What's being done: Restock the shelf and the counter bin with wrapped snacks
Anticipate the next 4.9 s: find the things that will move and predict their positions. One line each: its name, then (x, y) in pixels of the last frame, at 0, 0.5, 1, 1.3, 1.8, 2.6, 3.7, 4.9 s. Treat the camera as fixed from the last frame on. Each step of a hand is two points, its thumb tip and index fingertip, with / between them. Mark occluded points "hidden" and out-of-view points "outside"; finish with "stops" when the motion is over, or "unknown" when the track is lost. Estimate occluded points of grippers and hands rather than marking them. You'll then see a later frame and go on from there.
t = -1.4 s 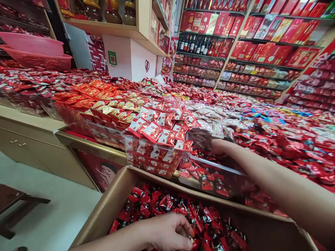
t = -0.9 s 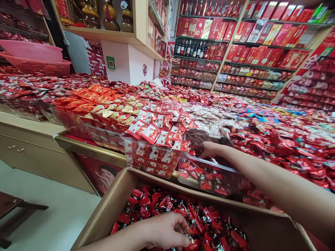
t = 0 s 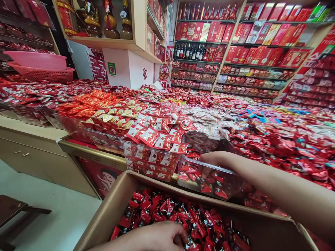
red and black wrapped candy: (191, 243) (191, 249) (189, 243) (189, 243) (193, 234) (200, 217) (246, 184) hidden
left hand: outside/(189, 250) outside outside outside unknown
right hand: (202, 183)/(205, 178) (205, 146)/(205, 146) (198, 153)/(203, 151) (203, 167)/(201, 154) (197, 199)/(194, 198) (206, 213)/(208, 219) (242, 189)/(248, 176) (191, 177)/(189, 174)

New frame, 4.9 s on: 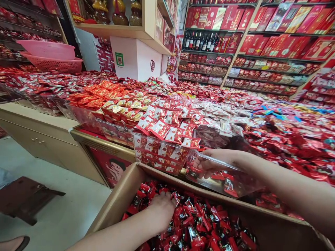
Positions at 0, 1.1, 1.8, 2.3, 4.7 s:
red and black wrapped candy: hidden (193, 223) (197, 184) (219, 138) hidden
left hand: (167, 224)/(174, 207) (193, 247)/(192, 225) (200, 197)/(198, 180) (208, 140)/(217, 140) (192, 250)/(183, 247)
right hand: (201, 172)/(199, 168) (198, 168)/(201, 166) (196, 165)/(198, 167) unknown

